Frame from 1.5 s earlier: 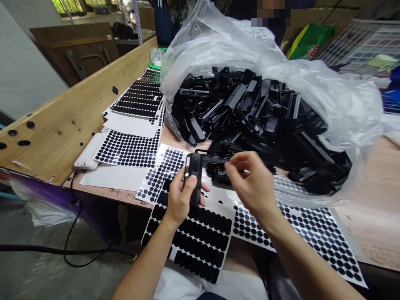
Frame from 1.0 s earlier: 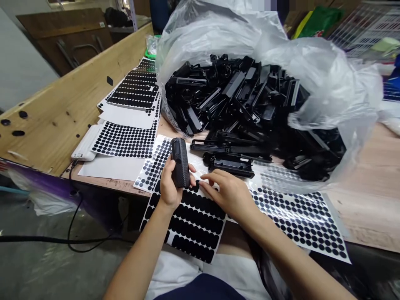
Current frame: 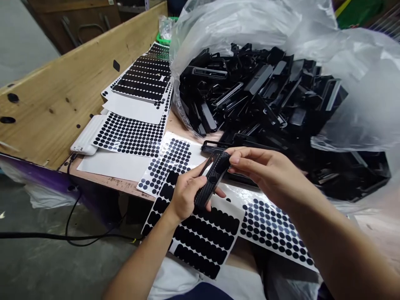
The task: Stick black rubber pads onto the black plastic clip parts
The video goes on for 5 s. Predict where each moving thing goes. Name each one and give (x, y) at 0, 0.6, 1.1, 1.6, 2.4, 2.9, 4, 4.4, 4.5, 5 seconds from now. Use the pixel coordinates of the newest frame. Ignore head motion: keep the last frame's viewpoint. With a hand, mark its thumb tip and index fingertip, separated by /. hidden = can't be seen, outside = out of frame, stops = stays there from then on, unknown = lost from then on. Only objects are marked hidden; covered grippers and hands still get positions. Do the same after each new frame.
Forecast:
black plastic clip: (211, 179) (213, 179) (212, 179) (212, 179) (195, 167) (192, 157) (194, 159) (194, 158) (194, 158) (181, 158)
black plastic clip: hidden hidden hidden hidden (236, 157) (207, 174) (208, 178) (208, 177) (208, 178) (191, 171)
left hand: (208, 174)/(216, 158) (209, 175)/(218, 160) (209, 174)/(218, 159) (210, 174)/(216, 158) (203, 164)/(206, 168) (199, 167)/(208, 171) (206, 168)/(207, 171) (207, 168)/(206, 170) (207, 168)/(206, 170) (189, 160)/(200, 167)
right hand: (228, 159)/(229, 165) (226, 158)/(229, 164) (224, 158)/(226, 161) (227, 159)/(226, 158) (248, 141)/(235, 146) (217, 169)/(213, 143) (213, 177)/(216, 181) (207, 178)/(214, 183) (207, 178)/(214, 184) (214, 177)/(213, 173)

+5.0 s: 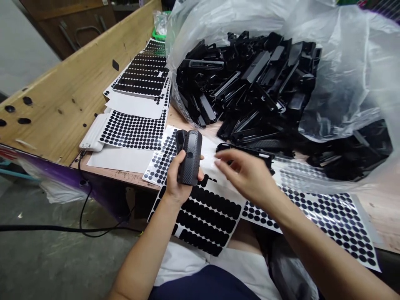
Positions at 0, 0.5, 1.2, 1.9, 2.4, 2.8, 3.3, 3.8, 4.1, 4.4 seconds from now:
black plastic clip: (181, 146) (195, 145) stops
black plastic clip: (191, 157) (206, 165) (208, 166) (208, 167) (208, 167) stops
left hand: (189, 147)/(200, 154) (198, 154)/(207, 162) (202, 155)/(209, 162) stops
right hand: (214, 162)/(214, 160) (235, 145)/(235, 150) (224, 142)/(223, 149) (223, 141)/(224, 148) (220, 145)/(222, 148) (220, 146)/(223, 149) (223, 142)/(222, 147) (219, 144)/(221, 149) (220, 145)/(222, 148) (221, 146)/(221, 145)

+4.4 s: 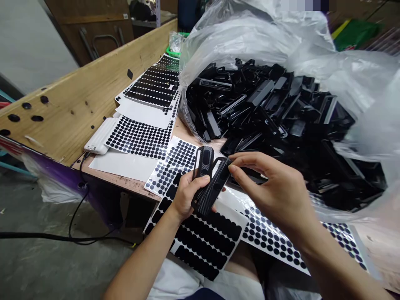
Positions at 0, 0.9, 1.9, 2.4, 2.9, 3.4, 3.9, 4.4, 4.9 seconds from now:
black plastic clip: hidden hidden (212, 167) (210, 174) (194, 158) (202, 160) (204, 163) (204, 163) (190, 157)
black plastic clip: hidden hidden (227, 175) (254, 220) (203, 166) (213, 171) (216, 173) (216, 173) (200, 165)
left hand: (211, 174)/(214, 179) (216, 165)/(213, 156) (225, 176)/(216, 169) (211, 167)/(210, 168) (203, 164)/(202, 163) (209, 168)/(205, 165) (211, 170)/(206, 164) (213, 170)/(206, 165) (195, 162)/(198, 165)
right hand: (230, 166)/(229, 164) outside (238, 177)/(228, 168) (258, 218)/(239, 204) (221, 191)/(219, 194) (227, 176)/(231, 181) (219, 173)/(223, 176) (217, 173)/(223, 178) (209, 184)/(209, 187)

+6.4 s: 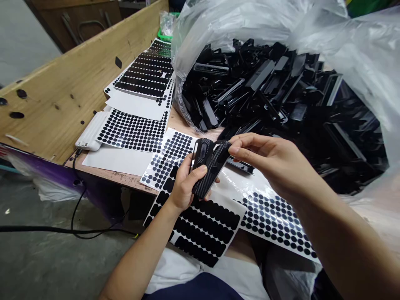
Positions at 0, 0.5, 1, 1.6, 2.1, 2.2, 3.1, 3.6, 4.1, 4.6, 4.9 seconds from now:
black plastic clip: (201, 156) (200, 155) (199, 155) (197, 154) (206, 163) (204, 162) (198, 153) (197, 154) stops
black plastic clip: (211, 169) (210, 170) (208, 170) (207, 169) (209, 168) (210, 166) (203, 155) (202, 153) stops
black plastic clip: hidden hidden hidden hidden (254, 131) (221, 168) (208, 169) stops
left hand: (207, 163)/(204, 159) (206, 163)/(203, 158) (204, 162)/(201, 157) (203, 163)/(199, 155) (207, 161)/(214, 163) (208, 160)/(214, 164) (206, 161)/(209, 160) (207, 162)/(206, 161) stops
right hand: (226, 149)/(228, 152) (224, 147)/(227, 149) (224, 146)/(223, 149) (219, 147)/(215, 139) (267, 100)/(245, 118) (236, 134)/(226, 142) (242, 173)/(240, 179) (215, 167)/(215, 172) (209, 167)/(214, 172) (208, 167)/(215, 172) (207, 167)/(221, 161)

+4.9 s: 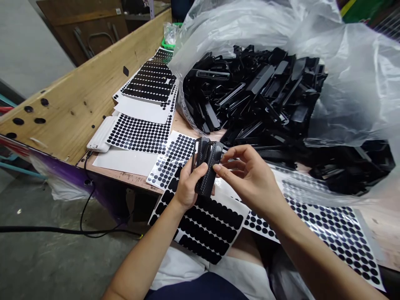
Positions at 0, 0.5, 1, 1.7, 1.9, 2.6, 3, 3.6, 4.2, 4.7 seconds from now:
black plastic clip: (197, 154) (179, 152) (205, 158) (205, 156) (204, 156) (203, 157) (203, 156) (200, 156) (249, 165) hidden
black plastic clip: (204, 152) (181, 155) (210, 162) (209, 161) (209, 161) (207, 161) (207, 160) (204, 160) (251, 171) hidden
black plastic clip: (210, 170) (185, 159) (214, 175) (212, 174) (212, 174) (210, 174) (209, 174) (208, 171) (255, 175) hidden
left hand: (208, 161)/(208, 162) (177, 151)/(191, 160) (213, 167)/(216, 166) (210, 165)/(214, 167) (210, 165)/(214, 166) (209, 166)/(214, 166) (208, 166)/(212, 166) (206, 163)/(210, 165) (223, 165)/(199, 141) (218, 171)/(214, 156)
right hand: (209, 166)/(223, 160) (200, 183)/(201, 184) (234, 152)/(235, 156) (227, 153)/(229, 159) (227, 154)/(230, 160) (223, 153)/(225, 157) (223, 152)/(224, 154) (223, 152)/(230, 132) (267, 158)/(257, 144) outside

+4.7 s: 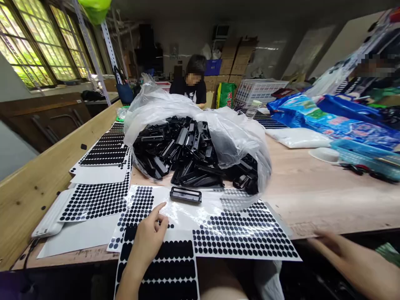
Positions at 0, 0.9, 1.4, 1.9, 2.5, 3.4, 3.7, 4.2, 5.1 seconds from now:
sheet of oblong black rubber pads: (159, 262) (159, 296) (164, 274) (166, 281) outside (178, 269) (183, 266) (183, 252) (191, 284)
sheet of round black rubber pads: (200, 223) (200, 223) (200, 223) (200, 223) (200, 223) (200, 223) (199, 206) (202, 210) (201, 221)
left hand: (170, 215)/(168, 202) (155, 217)/(156, 215) (138, 232)/(133, 218) (135, 257)/(128, 236) (147, 261)/(141, 259) (145, 199)/(147, 194) (160, 210)/(156, 193) (157, 204)/(155, 190) (161, 200)/(155, 186)
right hand: (303, 235)/(309, 232) (174, 233)/(179, 234) (171, 244)/(183, 241) (186, 279)/(191, 257) (206, 279)/(203, 263) (190, 233)/(187, 229) (194, 235)/(192, 231) (199, 218)/(198, 215) (233, 211)/(233, 195)

